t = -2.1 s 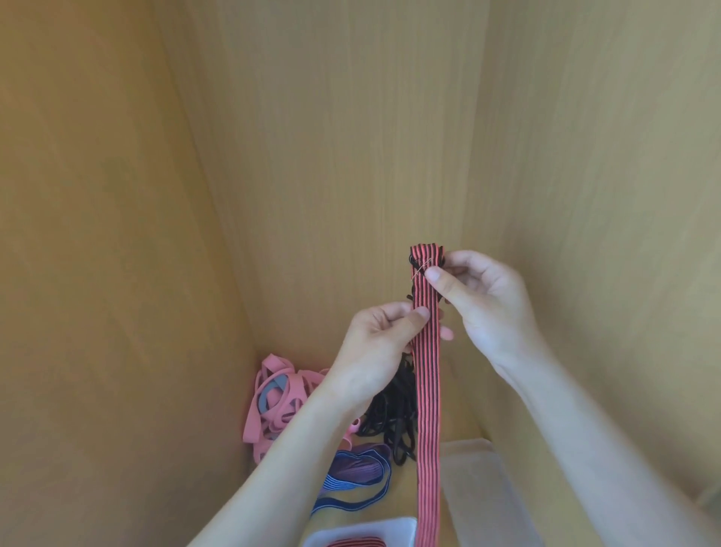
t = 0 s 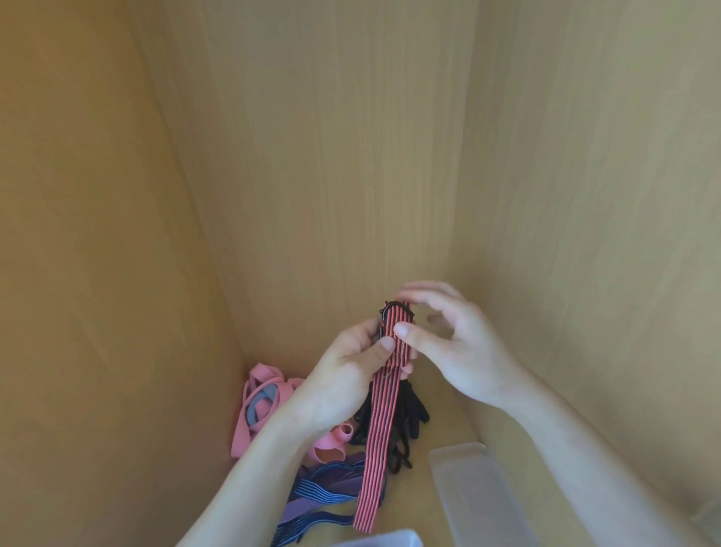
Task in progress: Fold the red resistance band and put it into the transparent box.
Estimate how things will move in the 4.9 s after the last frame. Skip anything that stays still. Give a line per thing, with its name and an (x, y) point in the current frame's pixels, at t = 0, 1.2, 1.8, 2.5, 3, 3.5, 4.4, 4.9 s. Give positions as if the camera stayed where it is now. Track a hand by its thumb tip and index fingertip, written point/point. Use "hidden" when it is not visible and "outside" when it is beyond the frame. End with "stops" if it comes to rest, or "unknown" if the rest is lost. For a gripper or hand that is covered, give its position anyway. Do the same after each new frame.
red striped resistance band: (385, 389) (365, 400) (354, 397) (380, 410) (373, 407) stops
left hand: (394, 336)/(411, 338) (386, 341)/(398, 358) (371, 321)/(374, 328) (382, 345)/(380, 321) (384, 359)/(401, 330) (384, 373)/(400, 335) (378, 371)/(386, 349) unknown
right hand: (391, 325)/(389, 298) (376, 327)/(392, 317) (369, 318)/(381, 300) (370, 370)/(374, 332) (408, 314)/(389, 301) (412, 329)/(400, 329) (380, 339)/(375, 309) unknown

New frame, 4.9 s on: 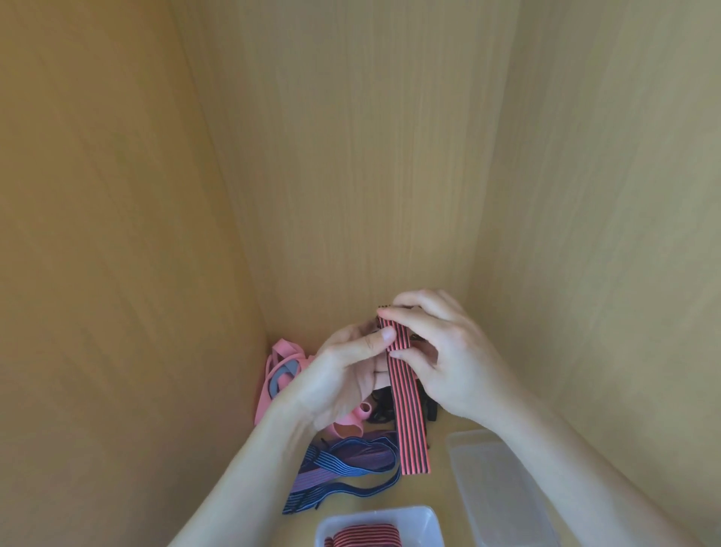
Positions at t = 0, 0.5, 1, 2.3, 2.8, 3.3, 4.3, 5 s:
red striped resistance band: (391, 381) (391, 377) (396, 389) (388, 380) (376, 455) (366, 523) outside outside

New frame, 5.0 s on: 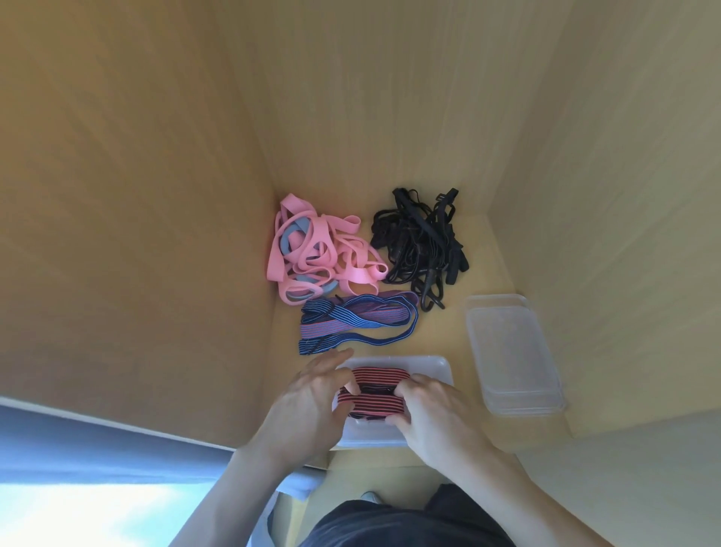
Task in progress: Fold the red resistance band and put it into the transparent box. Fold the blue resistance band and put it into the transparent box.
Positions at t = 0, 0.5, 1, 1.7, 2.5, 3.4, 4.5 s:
blue striped resistance band: (356, 320) (356, 320) (356, 320) (356, 320) (358, 309) (377, 287) (394, 287)
left hand: (348, 398)/(356, 394) (350, 395)/(363, 370) (361, 408)/(364, 364) (363, 402)/(359, 370) (325, 313)/(347, 295) (364, 266)/(357, 252) (325, 328)/(330, 303)
right hand: (381, 410)/(394, 394) (380, 403)/(394, 385) (385, 408)/(388, 367) (382, 404)/(388, 372) (386, 365)/(400, 357) (399, 303)/(400, 277) (437, 177)/(431, 172)

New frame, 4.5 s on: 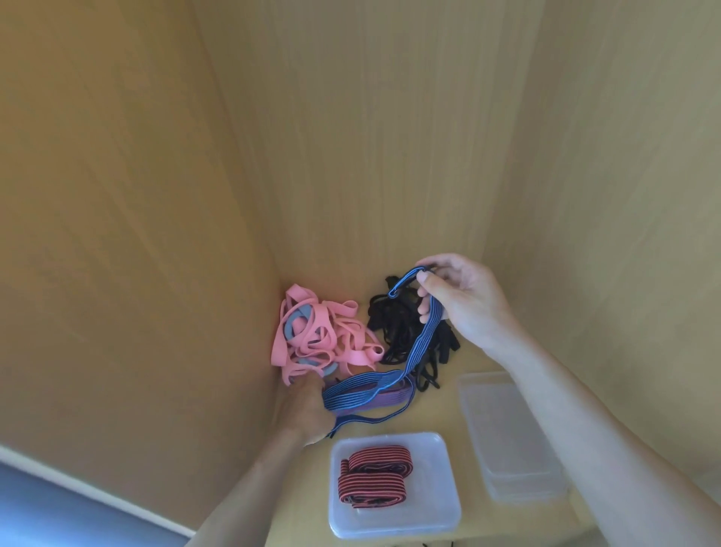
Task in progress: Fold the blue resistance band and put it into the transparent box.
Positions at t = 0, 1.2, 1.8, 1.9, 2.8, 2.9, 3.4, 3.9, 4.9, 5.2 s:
blue striped resistance band: (385, 379) (381, 374) (407, 348) (413, 338) (419, 256) (424, 256) (446, 238) (448, 258) (441, 271) (430, 262)
left hand: (326, 417)/(330, 389) (300, 320)/(302, 310) (372, 234)/(371, 235) (384, 222)/(381, 220) (419, 142)/(421, 135) (424, 136)/(423, 129) (432, 124)/(428, 120) (417, 142)/(403, 136) (449, 194)/(426, 173) (444, 192)/(428, 168)
right hand: (420, 276)/(414, 271) (444, 273)/(437, 251) (442, 229)/(438, 224) (443, 220)/(438, 217) (433, 180)/(439, 164) (437, 175)/(449, 156) (450, 163)/(466, 149) (452, 168)/(464, 159) (438, 169)/(436, 169) (437, 154)/(429, 154)

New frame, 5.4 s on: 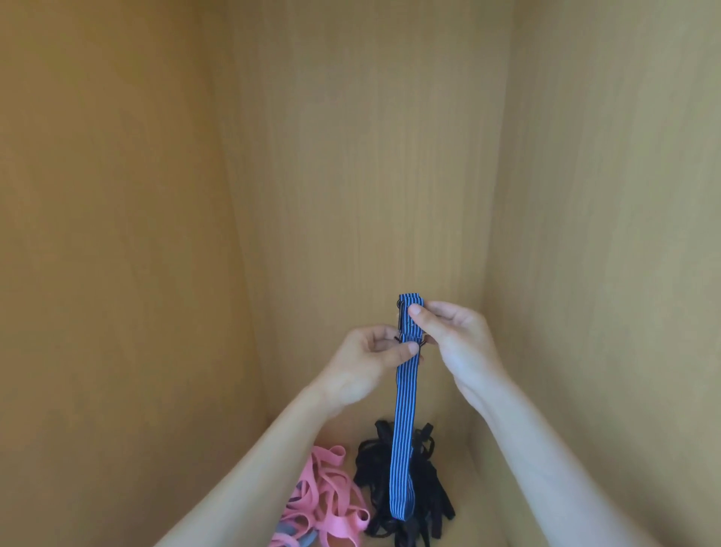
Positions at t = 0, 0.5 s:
blue striped resistance band: (404, 404) (358, 391)
left hand: (413, 348)/(414, 352) (391, 336)/(397, 337)

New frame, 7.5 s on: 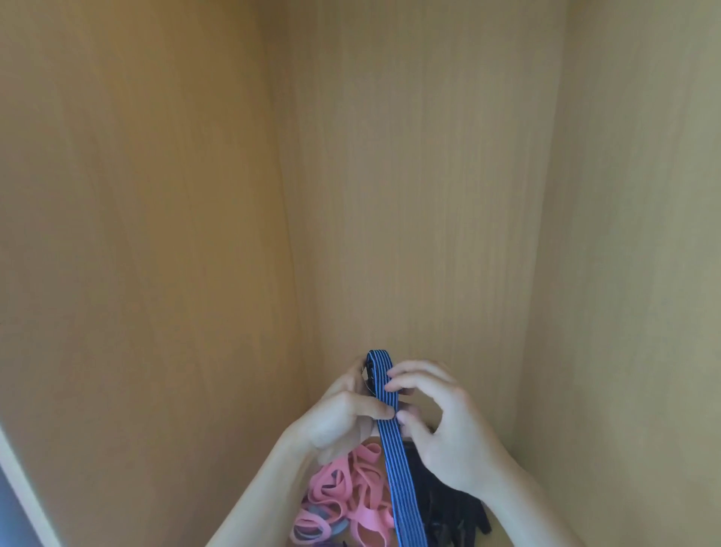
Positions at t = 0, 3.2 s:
blue striped resistance band: (393, 445) outside
left hand: (393, 422)/(401, 368) outside
right hand: (400, 412)/(385, 392) outside

